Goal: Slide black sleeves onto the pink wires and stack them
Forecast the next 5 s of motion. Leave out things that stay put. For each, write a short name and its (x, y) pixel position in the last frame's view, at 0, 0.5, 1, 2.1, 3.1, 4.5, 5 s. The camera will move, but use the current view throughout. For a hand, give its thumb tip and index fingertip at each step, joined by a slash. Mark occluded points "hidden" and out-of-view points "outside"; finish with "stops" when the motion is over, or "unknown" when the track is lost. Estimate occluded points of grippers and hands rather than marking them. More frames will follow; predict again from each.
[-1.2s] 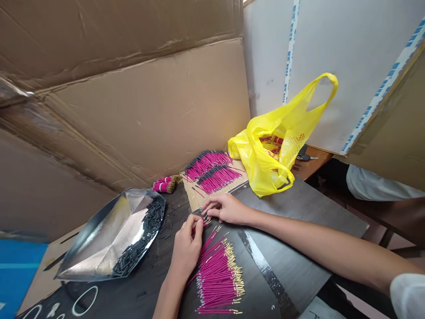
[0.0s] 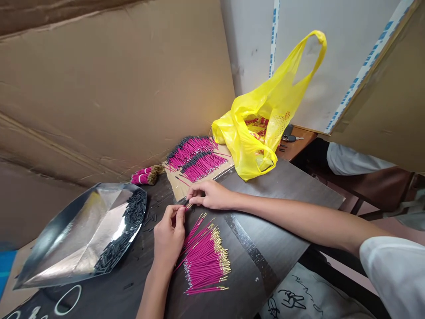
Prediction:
right hand: (189, 203)/(189, 202) (196, 204)/(195, 204) (193, 195)/(195, 197) (192, 199)/(193, 198) (193, 198)/(193, 197) (190, 201)/(193, 200) (189, 202)/(193, 202)

